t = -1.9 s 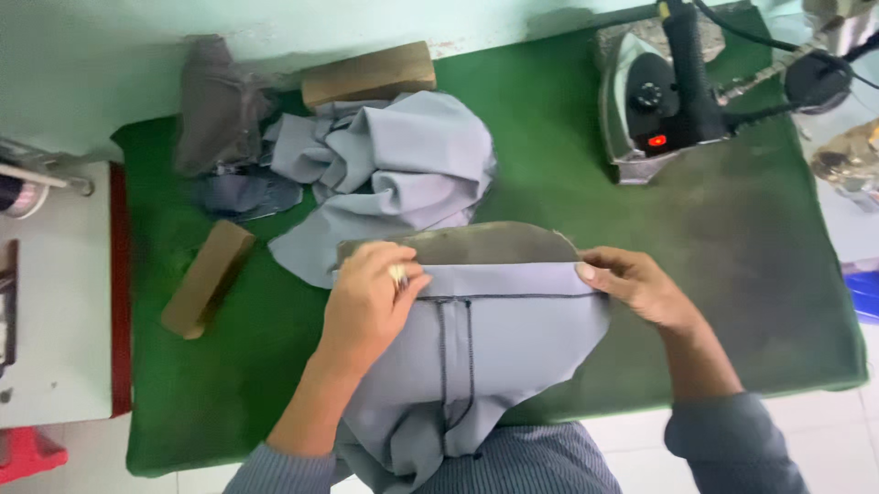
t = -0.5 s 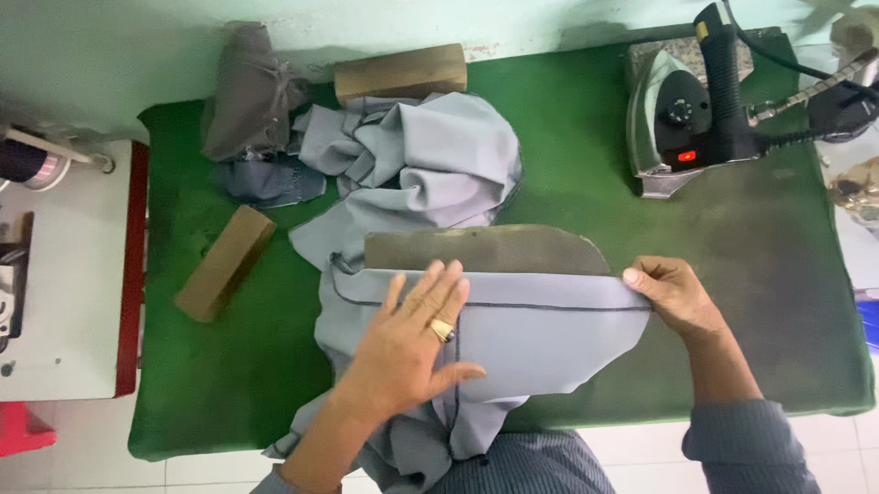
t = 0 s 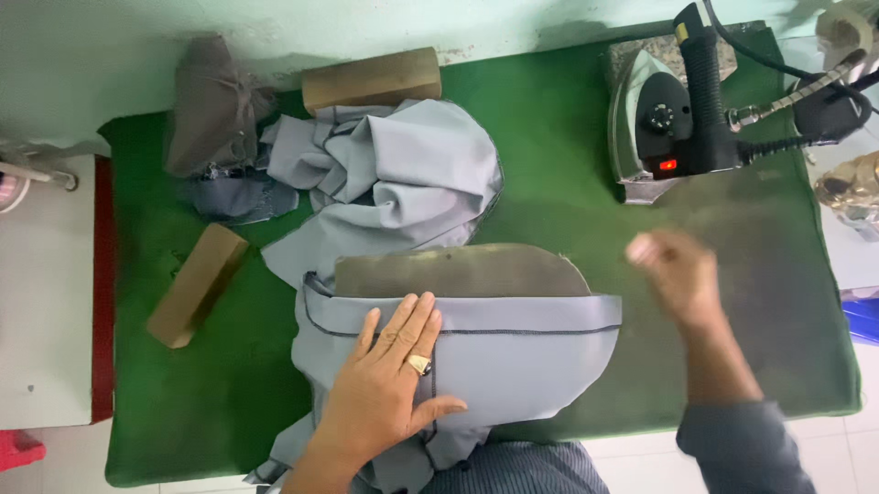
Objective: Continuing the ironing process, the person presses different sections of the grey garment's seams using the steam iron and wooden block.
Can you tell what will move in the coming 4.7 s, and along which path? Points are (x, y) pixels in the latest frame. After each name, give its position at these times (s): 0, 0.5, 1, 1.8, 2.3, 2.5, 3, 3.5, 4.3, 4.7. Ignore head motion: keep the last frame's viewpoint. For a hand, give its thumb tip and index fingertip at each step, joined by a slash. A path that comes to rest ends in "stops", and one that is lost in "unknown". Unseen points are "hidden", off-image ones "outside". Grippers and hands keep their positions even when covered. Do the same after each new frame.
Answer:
grey garment with dark-stitched seams: (453, 368) (453, 368) (453, 368) (453, 368) (419, 371) stops
steam iron with black handle: (673, 117) (666, 110) (623, 331) (417, 316) (400, 324) (422, 319) (597, 332) (693, 360) (500, 338) (668, 357)
small wooden pressing block: (196, 285) (196, 285) (196, 285) (196, 285) (196, 285) (196, 285) (196, 285) (196, 285) (190, 277) (409, 327)
left hand: (467, 404)/(436, 313) (464, 395)/(433, 308) (457, 404)/(426, 313) (337, 403)/(250, 335) (455, 363)/(418, 375) (481, 355)/(430, 352) (439, 380)/(407, 292) (437, 381)/(413, 301) (211, 289)/(183, 255) (421, 374)/(440, 317)
right hand: (633, 243)/(642, 257) (657, 52)/(675, 96) (624, 354)/(639, 325) (345, 346)/(430, 331) (303, 365)/(389, 336) (326, 354)/(412, 333) (558, 342)/(616, 346) (682, 345)/(717, 353) (413, 351)/(481, 339) (636, 352)/(685, 370)

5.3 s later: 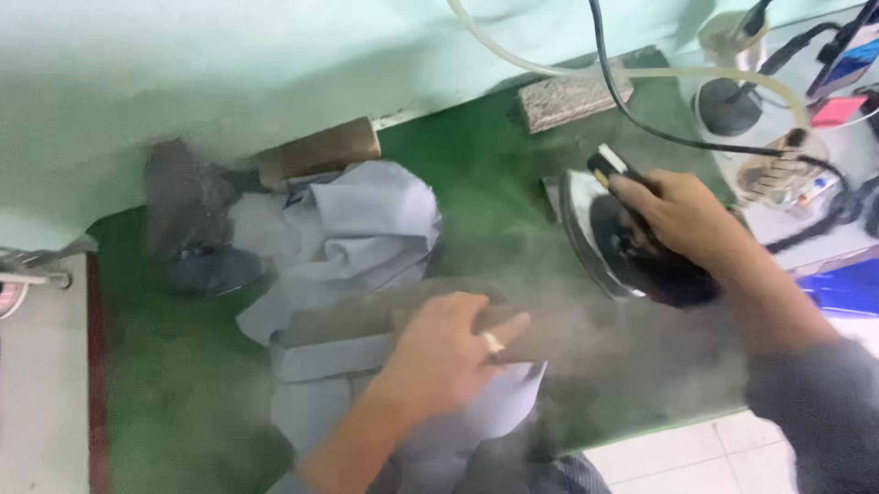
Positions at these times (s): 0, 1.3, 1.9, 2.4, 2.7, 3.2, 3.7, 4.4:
grey garment with dark-stitched seams: (405, 409) (410, 410) (408, 421) (433, 409) (408, 429) (420, 411) (411, 416) (411, 416)
steam iron with black handle: (639, 236) (562, 149) stops
small wooden pressing block: (481, 333) (186, 383) stops
left hand: (501, 366)/(517, 319) (199, 385)/(166, 362) (265, 381)/(265, 372) (277, 386)/(272, 380) (204, 427)/(189, 419) (222, 399)/(226, 375) (283, 418)/(270, 367) (348, 406)/(322, 345)
right hand: (614, 180)/(634, 224) (375, 346)/(377, 334) (388, 373)/(404, 366) (520, 320)/(533, 325) (510, 334)/(530, 333) (528, 324)/(535, 323) (484, 338)/(483, 294) (433, 401)/(420, 326)

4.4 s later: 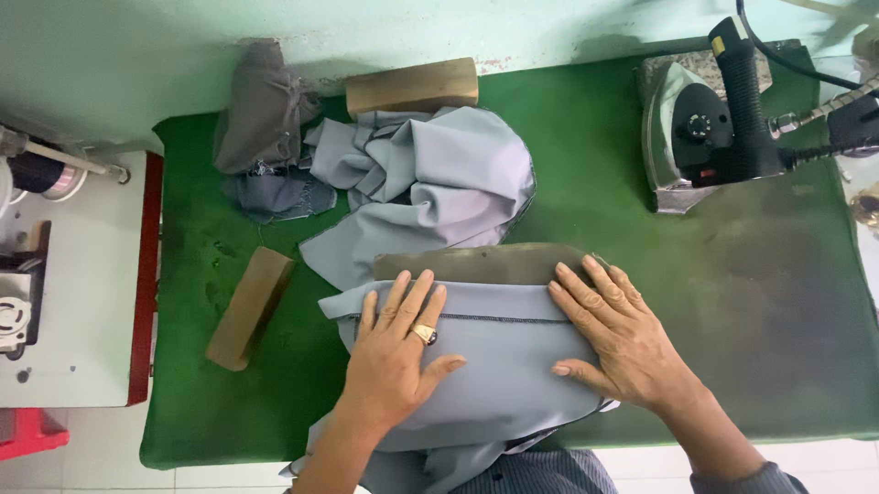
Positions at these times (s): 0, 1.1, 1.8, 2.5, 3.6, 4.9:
steam iron with black handle: (711, 126) (714, 110) (563, 299) (447, 279) (667, 322) (692, 119)
small wooden pressing block: (250, 307) (250, 307) (250, 307) (250, 307) (418, 296) (267, 266)
left hand: (464, 357)/(440, 289) (496, 345)/(471, 279) (466, 355)/(437, 287) (290, 333)/(267, 243) (456, 335)/(483, 280) (290, 286)/(263, 246)
right hand: (555, 370)/(553, 289) (697, 67)/(712, 88) (515, 319)/(567, 306) (382, 330)/(425, 288) (647, 334)/(690, 319) (680, 48)/(713, 82)

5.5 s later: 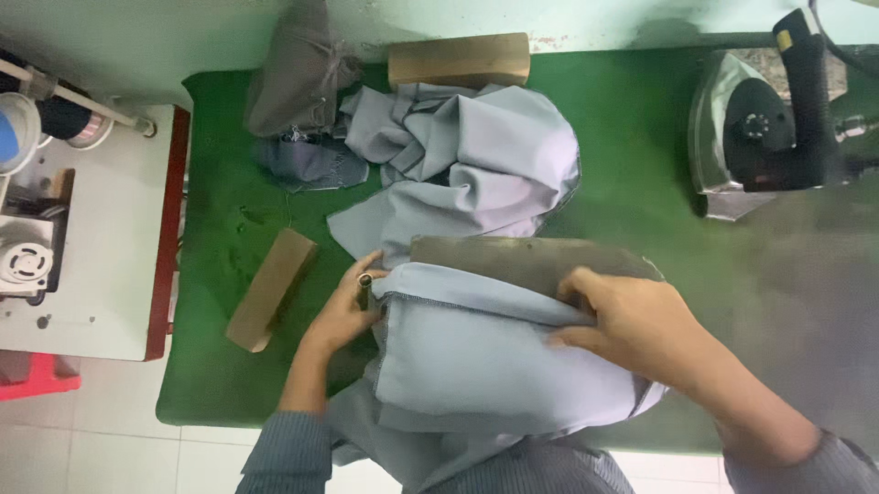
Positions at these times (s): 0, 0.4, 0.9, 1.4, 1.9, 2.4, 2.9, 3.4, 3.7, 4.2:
grey garment with dark-stitched seams: (494, 368) (522, 378) (507, 389) (507, 365) (513, 371) (508, 369) (509, 366) (497, 372) (482, 401) (434, 312)
left hand: (378, 319)/(389, 268) (378, 318)/(364, 314) (331, 347)/(335, 322) (359, 279)/(373, 266) (510, 408)/(498, 367) (543, 386)/(523, 332) (552, 380)/(523, 327) (378, 336)/(374, 307) (400, 313)/(410, 320) (435, 120)/(452, 113)
right hand: (565, 337)/(570, 299) (732, 358)/(756, 354) (740, 383)/(745, 373) (716, 325)/(724, 330) (634, 323)/(649, 300) (552, 302)/(551, 305) (546, 274)/(543, 246) (587, 345)/(614, 361) (588, 441)/(574, 428) (534, 414)/(548, 429)

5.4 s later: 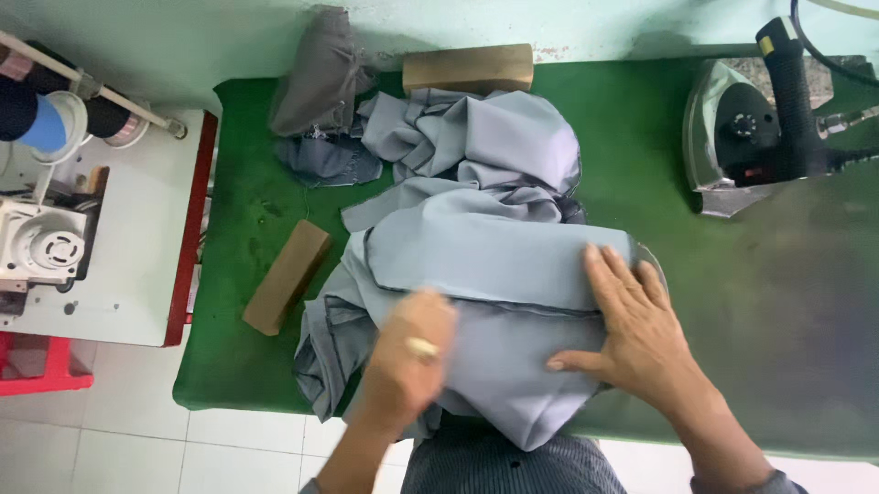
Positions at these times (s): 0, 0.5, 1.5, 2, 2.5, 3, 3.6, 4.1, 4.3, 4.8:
grey garment with dark-stitched seams: (474, 309) (497, 307) (490, 312) (471, 317) stops
steam iron with black handle: (755, 123) (755, 123) (755, 123) (755, 123) (766, 120) (789, 273) (648, 343) (471, 280) (416, 278) (574, 318)
left hand: (433, 332)/(441, 334) (462, 346)/(455, 318) (399, 297)/(411, 259) (583, 351)/(573, 309) (641, 373)/(623, 316) (638, 378)/(613, 322) (488, 349)/(472, 287) (521, 430)/(499, 406) (569, 429)/(577, 395) (528, 434)/(535, 410)
right hand: (551, 367)/(588, 253) (555, 379)/(580, 303) (605, 371)/(615, 323) (590, 349)/(619, 286) (771, 79)/(806, 85) (798, 242)/(819, 252) (612, 364)/(695, 373) (389, 294)/(458, 284) (338, 295)/(413, 275) (526, 346)/(584, 326)

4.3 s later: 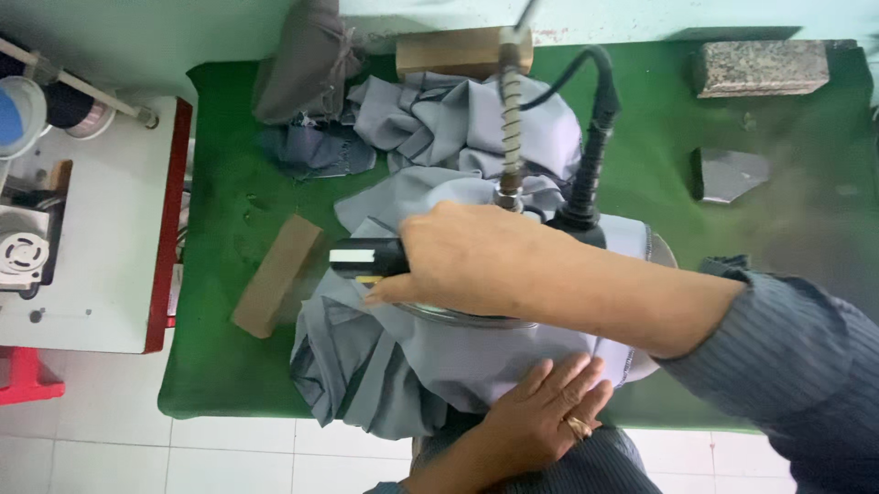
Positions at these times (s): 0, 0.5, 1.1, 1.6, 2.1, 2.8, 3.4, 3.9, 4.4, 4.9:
steam iron with black handle: (439, 274) (622, 314) (731, 360) (623, 293) (497, 279) (753, 353) (853, 382) (861, 142) (781, 103) (785, 112)
small wooden pressing block: (277, 276) (277, 276) (277, 276) (277, 276) (285, 257) (438, 283) (594, 311) (701, 324) (363, 189) (312, 259)
left hand: (600, 426)/(608, 391) (567, 437)/(571, 410) (538, 348)/(538, 240) (403, 257)/(373, 201) (313, 249)/(277, 219) (483, 323)/(518, 278) (637, 354)/(683, 319) (744, 361)/(797, 323) (405, 207)/(393, 158) (373, 221)/(369, 180)
right hand: (363, 297)/(440, 272) (566, 344)/(623, 321) (695, 391)/(731, 366) (534, 301)/(609, 314) (426, 304)/(480, 286) (703, 362)/(757, 376) (823, 367)/(842, 374) outside/(877, 119) (834, 30)/(827, 50) (604, 408)/(599, 383)

